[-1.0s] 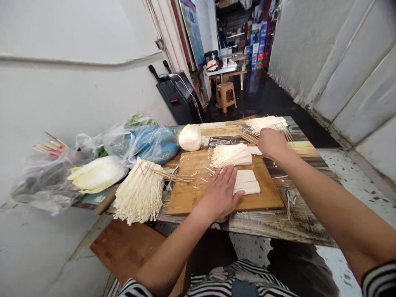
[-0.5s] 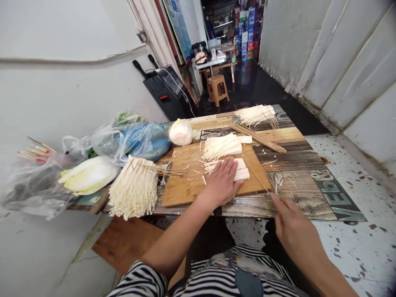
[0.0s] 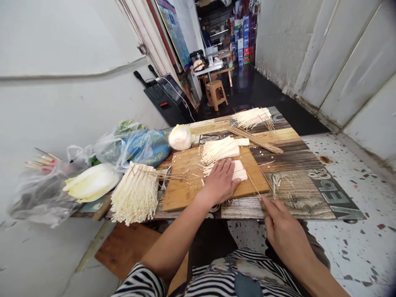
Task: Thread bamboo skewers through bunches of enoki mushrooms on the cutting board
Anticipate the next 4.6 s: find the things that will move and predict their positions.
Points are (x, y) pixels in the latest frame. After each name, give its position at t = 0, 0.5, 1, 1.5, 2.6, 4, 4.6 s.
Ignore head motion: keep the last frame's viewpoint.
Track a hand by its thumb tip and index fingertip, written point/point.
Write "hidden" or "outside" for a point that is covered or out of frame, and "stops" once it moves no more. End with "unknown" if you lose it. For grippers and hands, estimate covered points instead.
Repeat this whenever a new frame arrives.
bamboo skewer: (253, 183) (252, 186) (251, 177) (262, 204) (255, 200) (252, 194) (253, 195)
left hand: (240, 178)/(234, 163) (241, 179)/(234, 163) (242, 179)/(234, 164) (238, 176)/(234, 163) (238, 176)/(234, 163) (238, 176)/(234, 163) (234, 183)/(237, 170)
right hand: (270, 212)/(262, 196) (265, 212)/(256, 198) (262, 193)/(258, 182) (288, 248)/(277, 219) (279, 239)/(267, 214) (267, 221)/(260, 204) (269, 222)/(261, 206)

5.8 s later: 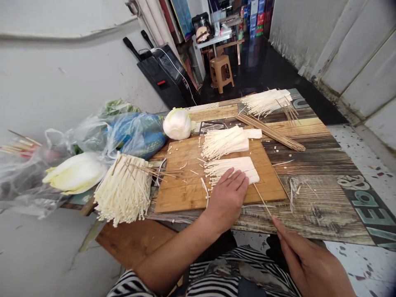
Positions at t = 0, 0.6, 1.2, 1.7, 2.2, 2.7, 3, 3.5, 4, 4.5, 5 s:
bamboo skewer: (263, 202) (260, 198) (258, 196) (259, 195) (259, 193) (257, 192) (256, 191) (254, 190) (252, 188) (251, 185) (250, 183)
left hand: (244, 188)/(249, 181) (244, 189)/(250, 180) (245, 186)/(249, 179) (248, 178)/(244, 161) stops
right hand: (284, 239)/(272, 218) (278, 231)/(268, 211) (273, 224)/(266, 207) (270, 227)/(265, 204) (274, 228)/(267, 204) (268, 225)/(264, 205) (267, 225)/(260, 203) (265, 219)/(260, 203) (261, 210)/(257, 199) (260, 204)/(255, 193) (259, 199)/(254, 191)

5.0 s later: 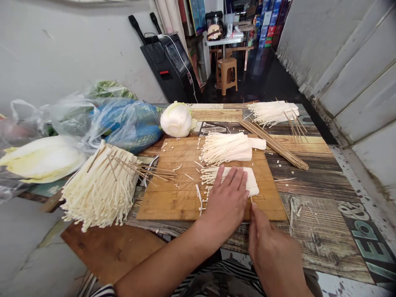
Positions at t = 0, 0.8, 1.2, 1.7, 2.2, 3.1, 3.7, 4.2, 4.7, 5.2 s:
bamboo skewer: (251, 200) (253, 203) (267, 218) (248, 224) (243, 99) hidden hidden hidden hidden hidden
flat enoki mushroom bunch: (239, 180) (239, 180) (249, 183) (234, 188) (224, 91) (273, 110) stops
bamboo skewer: hidden hidden hidden hidden hidden hidden hidden hidden (269, 138) (263, 131)
left hand: (248, 191)/(247, 175) (248, 191)/(247, 174) (253, 197)/(254, 172) (221, 223)/(221, 168) (204, 212)/(209, 193) (209, 211)/(217, 190) (209, 213)/(217, 192) (233, 156)/(230, 139) (241, 147)/(242, 130) (240, 141)/(241, 139)
right hand: (260, 220)/(255, 208) (262, 227)/(256, 216) (271, 230)/(260, 212) (253, 261)/(253, 238) (251, 115)/(243, 97) (289, 137)/(283, 140) (271, 140)/(275, 137) (271, 146)/(274, 152) (273, 152)/(275, 156) (270, 144)/(268, 149)

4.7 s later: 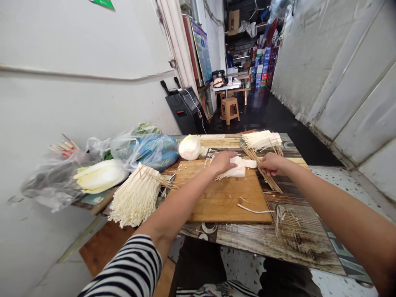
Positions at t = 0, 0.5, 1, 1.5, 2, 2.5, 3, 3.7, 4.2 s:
bamboo skewer: (256, 158) (252, 153) (244, 140) (240, 142) (236, 144) (213, 130) (216, 146) (249, 203) (277, 194)
flat enoki mushroom bunch: hidden hidden (225, 164) (225, 164) (222, 162) (220, 156) (214, 188) (232, 198) (231, 199)
small thin enoki cluster: hidden (228, 157) (210, 153) (205, 183) (197, 184) stops
single long enoki strand: (255, 211) (255, 211) (255, 211) (255, 211) (255, 211) (255, 211) (255, 211) (255, 211) (281, 199)
left hand: (236, 165)/(236, 153) (233, 160)/(235, 159) (222, 146)/(223, 147) (212, 183)/(216, 180) (211, 170)/(211, 159) (232, 169)/(219, 135) (228, 211)/(216, 160) (231, 208)/(234, 194) (234, 211)/(234, 190)
right hand: (261, 169)/(261, 171) (259, 163)/(258, 167) (250, 150)/(251, 152) unknown

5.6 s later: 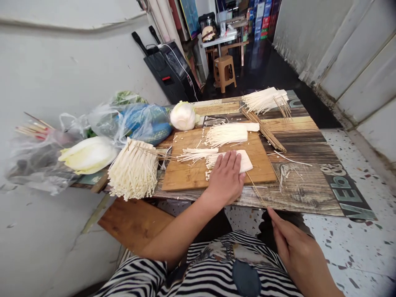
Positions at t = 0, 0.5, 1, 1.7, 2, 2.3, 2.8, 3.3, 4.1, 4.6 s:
bamboo skewer: (257, 191) (256, 191) (255, 191) (252, 186) (251, 185) (250, 182) (249, 178) stops
left hand: (244, 173)/(240, 155) (251, 186)/(247, 164) (253, 191)/(246, 167) (252, 190)/(246, 168) (250, 188)/(246, 166) (253, 183)/(239, 158) (254, 185)/(240, 159) (254, 184)/(240, 159) (252, 185)/(240, 159) (251, 182)/(240, 159)
right hand: (277, 228)/(269, 208) (275, 228)/(266, 206) (274, 224)/(264, 206) (265, 214)/(257, 199) (263, 212)/(256, 197) (263, 212)/(258, 196) (261, 208)/(255, 194) (262, 207)/(255, 193) (262, 201)/(252, 189) (260, 195)/(250, 185)

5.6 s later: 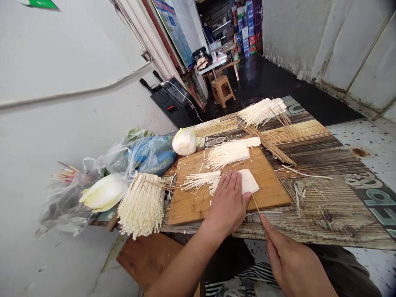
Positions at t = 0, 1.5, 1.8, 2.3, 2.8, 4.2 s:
bamboo skewer: (256, 205) (259, 207) (244, 204) (242, 102) hidden hidden
flat enoki mushroom bunch: (239, 182) (237, 193) (207, 200) (224, 106) hidden (239, 115)
left hand: (249, 193)/(241, 174) (237, 203)/(225, 179) (228, 220)/(214, 190) (232, 224)/(221, 196) (235, 222)/(227, 195) (234, 198)/(231, 177)
right hand: (273, 239)/(261, 216) (269, 228)/(263, 210) (266, 236)/(253, 213) (250, 110)/(248, 103) unknown

